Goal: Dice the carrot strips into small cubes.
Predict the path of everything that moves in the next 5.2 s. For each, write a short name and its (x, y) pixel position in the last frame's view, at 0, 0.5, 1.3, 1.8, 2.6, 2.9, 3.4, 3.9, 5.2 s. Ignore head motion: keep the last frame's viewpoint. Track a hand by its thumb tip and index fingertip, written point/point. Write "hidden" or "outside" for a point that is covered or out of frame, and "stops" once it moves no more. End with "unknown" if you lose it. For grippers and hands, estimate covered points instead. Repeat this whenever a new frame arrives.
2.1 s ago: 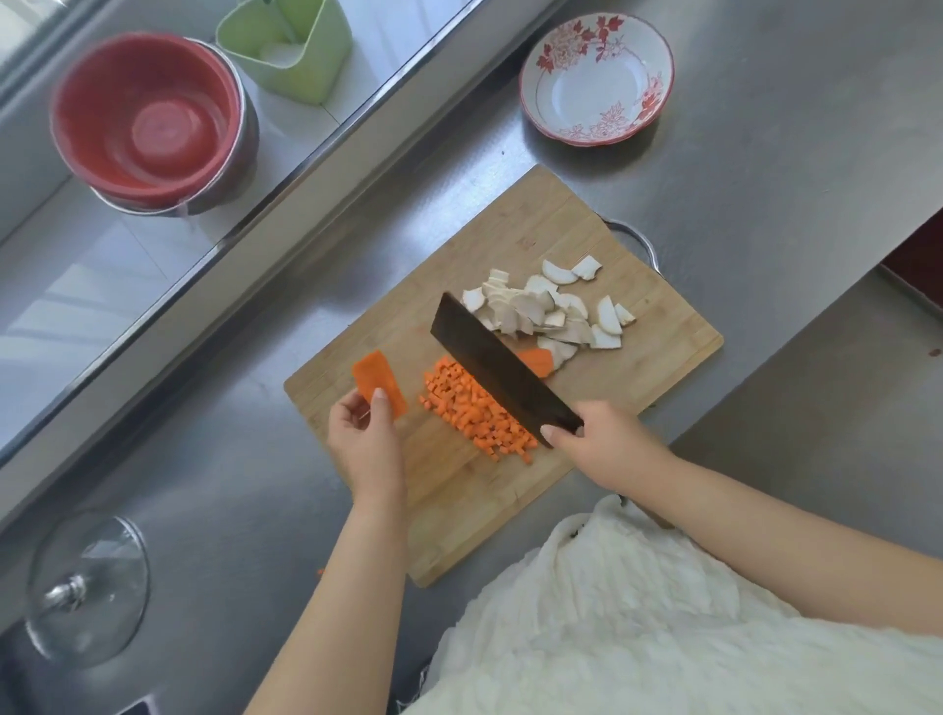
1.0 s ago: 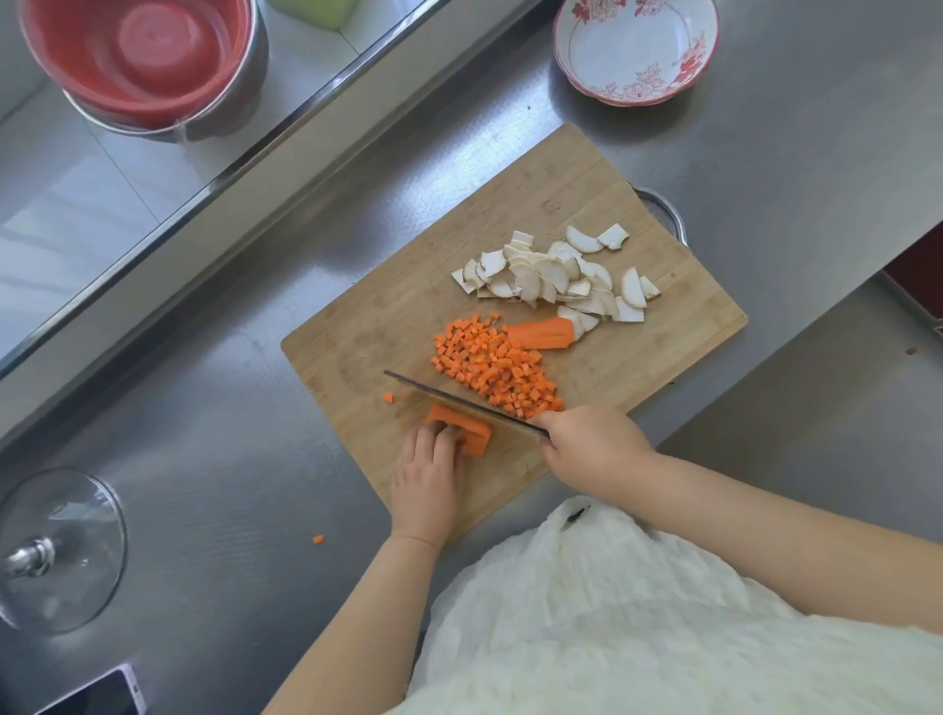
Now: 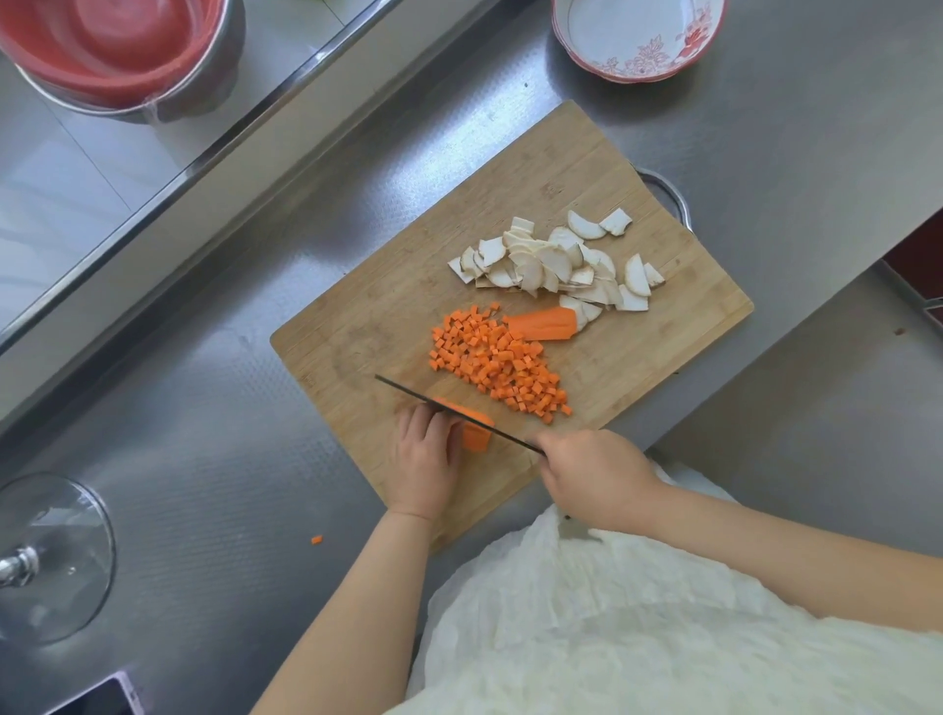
cleaver with wooden handle: (466, 417) (463, 421) (460, 415) (460, 424) (459, 414) (452, 420) (446, 416) (447, 428) (447, 428)
left hand: (456, 419)/(456, 414) (453, 422)/(450, 428) (446, 429)/(447, 424) (522, 393)/(482, 403) (449, 448)/(453, 438) (456, 437)/(453, 431) (456, 432)/(453, 432) (457, 437)/(450, 436) (456, 442)/(450, 443)
right hand: (543, 446)/(533, 442) (552, 449)/(538, 450) (565, 454)/(549, 456) (560, 455)/(542, 459) (543, 448)/(542, 464) (550, 458)/(534, 470) (546, 461)/(537, 474) (543, 462)/(531, 472) (549, 469)/(536, 481)

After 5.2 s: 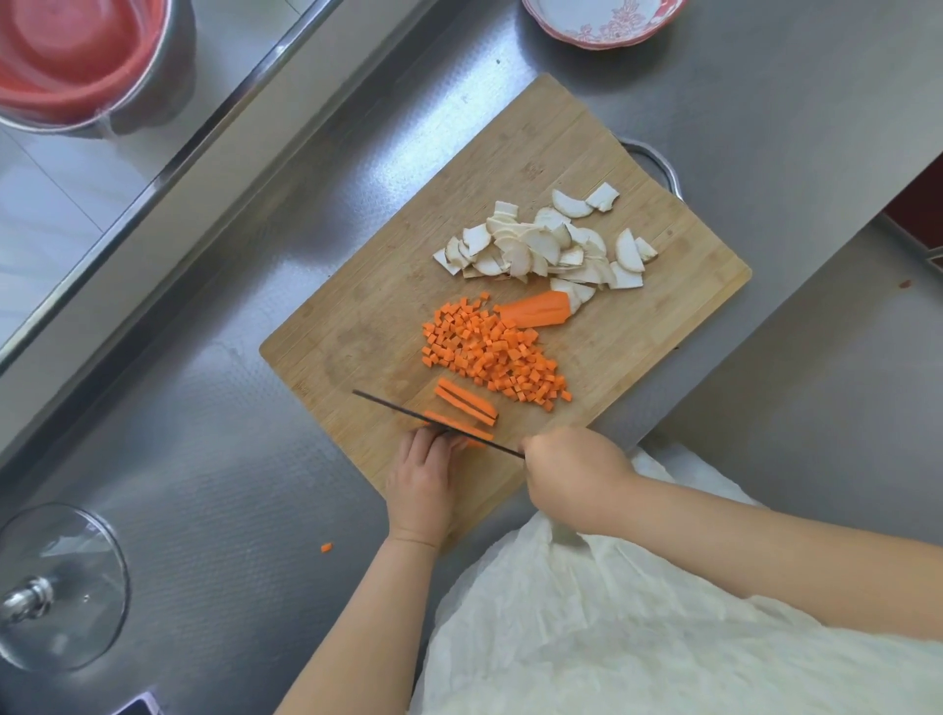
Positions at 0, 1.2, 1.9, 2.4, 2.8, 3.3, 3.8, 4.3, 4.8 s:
cleaver with wooden handle: (445, 425) (449, 416) (439, 427) (466, 370) (483, 362) (487, 373) (482, 383) (474, 385) (468, 409)
left hand: (456, 438)/(451, 439) (346, 402)/(352, 396) (497, 395)/(465, 436) (444, 404)/(431, 395) (451, 442)/(460, 396) (476, 434)/(452, 417) (482, 452)/(450, 423) (481, 444)/(451, 420) (474, 418)/(468, 422)
right hand: (553, 457)/(540, 472) (533, 456)/(533, 460) (536, 452)/(523, 457) (519, 420)/(526, 426) (535, 417)/(541, 424) (544, 418)/(552, 424) (545, 411)/(553, 417) (539, 415)/(550, 421) (564, 435)/(550, 439)

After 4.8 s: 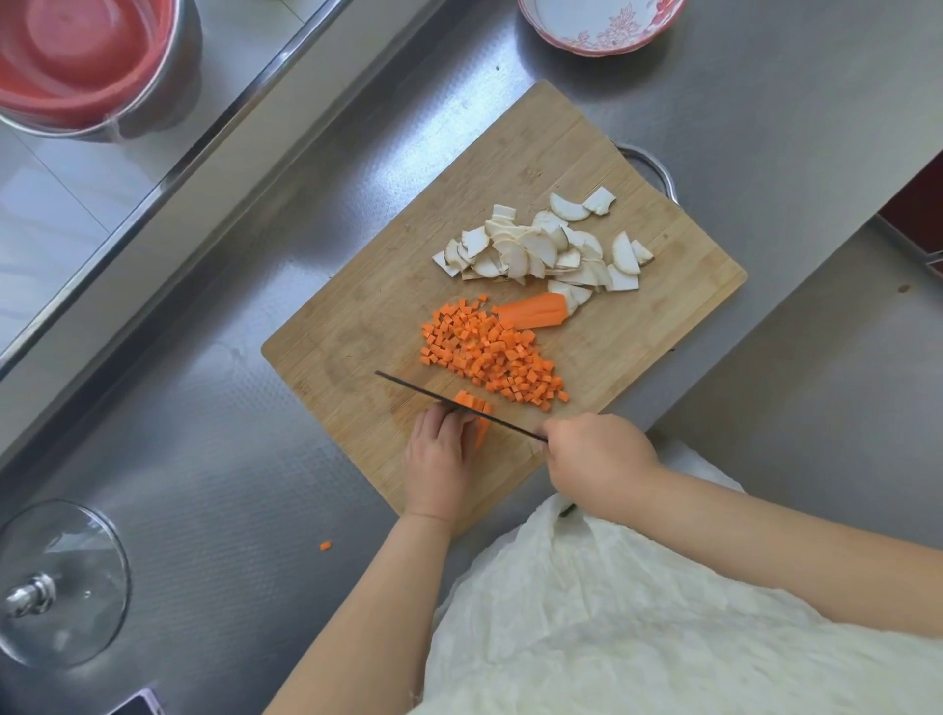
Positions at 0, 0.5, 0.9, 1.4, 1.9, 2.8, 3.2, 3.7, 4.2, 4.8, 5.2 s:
cleaver with wooden handle: (466, 408) (459, 405) (462, 381) (450, 414) (464, 385) (460, 393) (449, 430) (454, 410) (443, 430) (448, 434) (441, 425)
carrot piece: (471, 420) (472, 418) (472, 423) (470, 424) (471, 427) (471, 434) (468, 440) (465, 439) (464, 443) stops
left hand: (471, 418)/(466, 422) (469, 418)/(464, 423) (471, 418)/(468, 422) (465, 423)/(460, 427) (470, 423)/(466, 428) (469, 430)/(463, 434) (462, 438)/(454, 444) (463, 439)/(459, 444) stops
right hand: (560, 434)/(546, 439) (563, 437)/(548, 440) (519, 416)/(534, 425) (559, 447)/(550, 461) (522, 426)/(539, 437) (516, 432)/(532, 442) (556, 466)/(553, 479) (525, 448)/(533, 464) (541, 468)/(540, 483) (542, 472)/(535, 484) (523, 463)/(526, 472)

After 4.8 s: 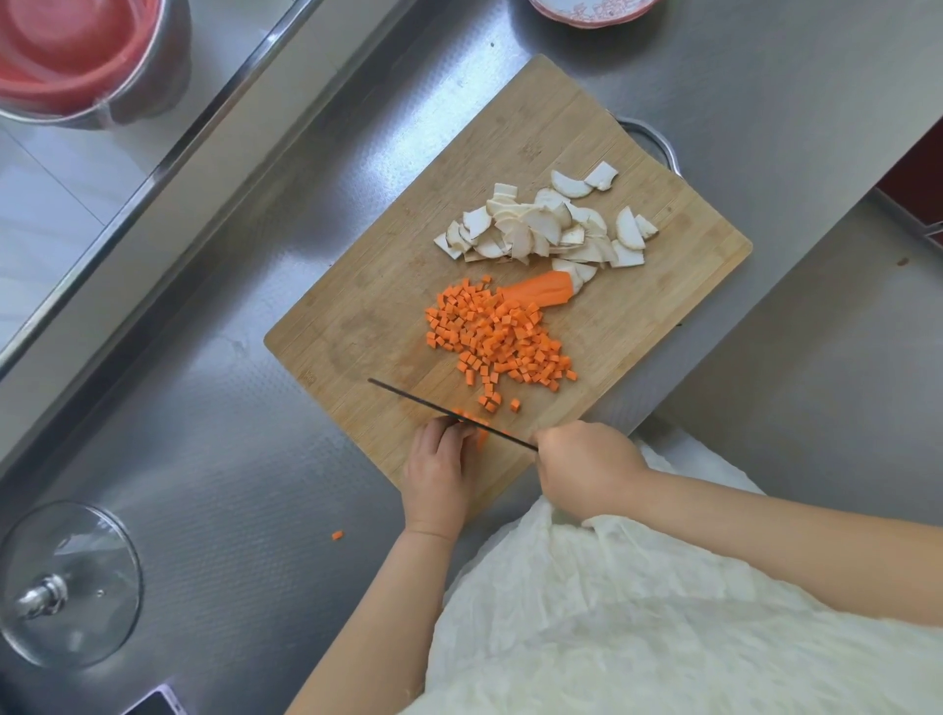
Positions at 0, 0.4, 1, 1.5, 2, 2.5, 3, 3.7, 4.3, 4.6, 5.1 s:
cleaver with wooden handle: (458, 417) (450, 408) (459, 422) (454, 388) (451, 427) (452, 407) (451, 429) (449, 430) (453, 418) (458, 417) (516, 281)
left hand: (472, 432)/(467, 434) (474, 430)/(467, 434) (470, 439)/(463, 440) (470, 439)/(465, 441) (464, 442)/(462, 442) (461, 450)/(459, 447) (458, 448)/(458, 444) (460, 446)/(457, 445) (421, 457)/(428, 460) (414, 450)/(419, 452) (509, 347)/(488, 310)
right hand: (554, 450)/(548, 463) (535, 443)/(538, 452) (548, 460)/(550, 470) (511, 429)/(525, 438) (550, 467)/(541, 473) (515, 450)/(536, 465) (528, 468)/(536, 482) (531, 476)/(530, 483) (512, 461)/(529, 472) (518, 446)/(544, 453) (564, 332)/(575, 346)

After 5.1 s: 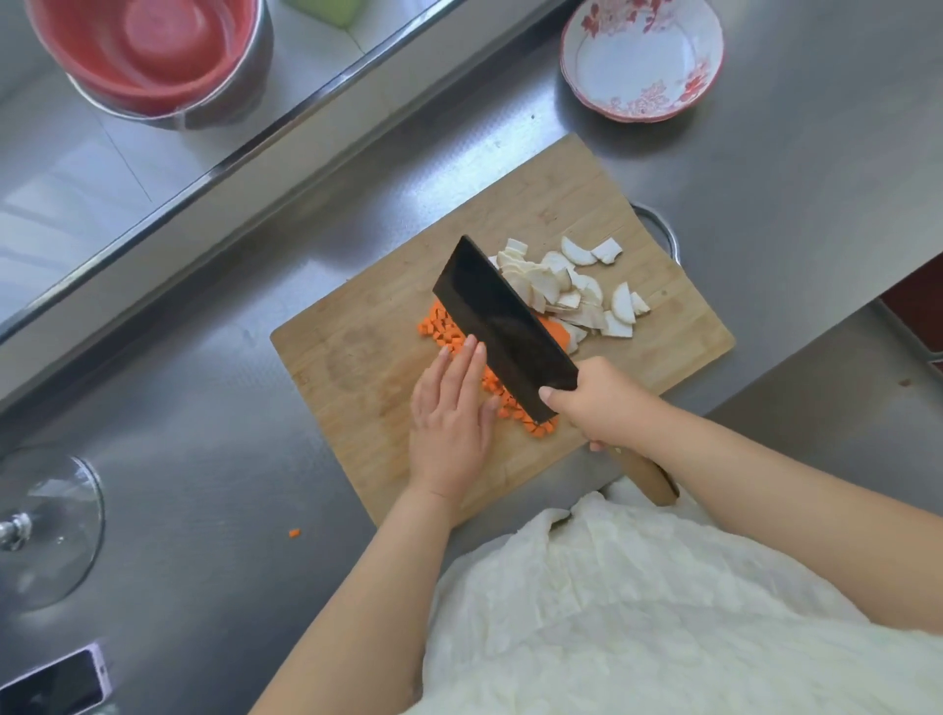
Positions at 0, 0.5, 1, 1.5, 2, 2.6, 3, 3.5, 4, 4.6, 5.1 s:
cleaver with wooden handle: (505, 330) (513, 316) (524, 400) (535, 409) (543, 415) (524, 434) (499, 451) (470, 444) (482, 400) (466, 387) (447, 403)
carrot piece: (556, 333) (556, 333) (556, 333) (556, 333) (531, 348) (509, 305) (481, 301) (472, 295) (368, 349) (458, 406) (459, 410)
pile of diced carrot: (483, 370) (525, 339) (525, 339) (525, 339) (525, 339) (525, 339) (525, 339) (525, 339) (488, 353) (497, 354) (497, 354)
left hand: (488, 389)/(476, 351) (422, 337)/(412, 315) (523, 337)/(522, 332) (542, 315)/(549, 300) (551, 349)/(561, 306) (520, 284)/(515, 284) (469, 305)/(467, 286) (448, 296)/(458, 285) (339, 358)/(341, 342) (455, 420)/(449, 420) (450, 410)/(446, 407)
right hand: (540, 386)/(548, 401) (579, 349)/(586, 362) (615, 410)/(590, 368) (637, 422)/(616, 384) (636, 429)/(630, 402) (624, 446)/(612, 427) (573, 437)/(554, 414) (542, 447)/(528, 430) (523, 427)/(531, 439) (512, 431)/(522, 442) (519, 453)/(511, 450)

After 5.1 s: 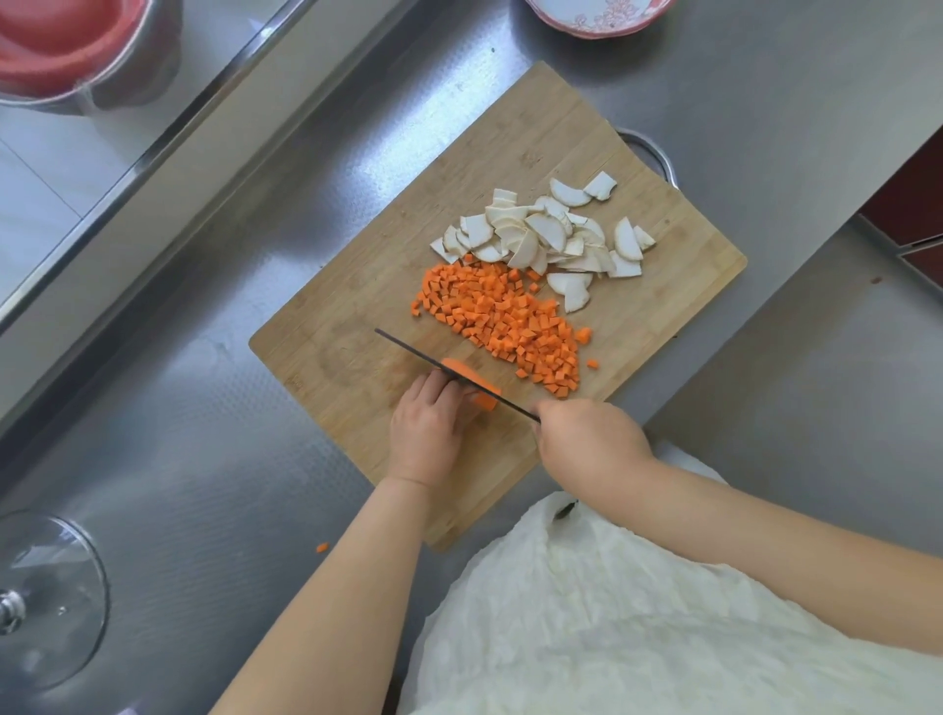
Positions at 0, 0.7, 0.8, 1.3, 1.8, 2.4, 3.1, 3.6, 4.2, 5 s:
cleaver with wooden handle: (463, 379) (470, 359) (471, 356) (458, 378) (448, 371) (455, 366) (448, 370) (467, 394) (462, 367) (515, 335)
left hand: (466, 386)/(459, 385) (462, 387)/(461, 390) (462, 389)/(461, 390) (457, 386)/(457, 389) (456, 388)/(456, 391) (447, 400)/(455, 392) (448, 399)/(451, 392) (470, 304)/(458, 331) (554, 271)/(515, 307) (469, 394)/(464, 376)
right hand: (550, 417)/(539, 416) (532, 400)/(545, 409) (527, 397)/(542, 407) (542, 414)/(536, 417) (555, 418)/(540, 415) (522, 404)/(532, 415) (531, 411)/(534, 413) (545, 428)/(532, 426) (513, 411)/(525, 423) (557, 399)/(570, 410)

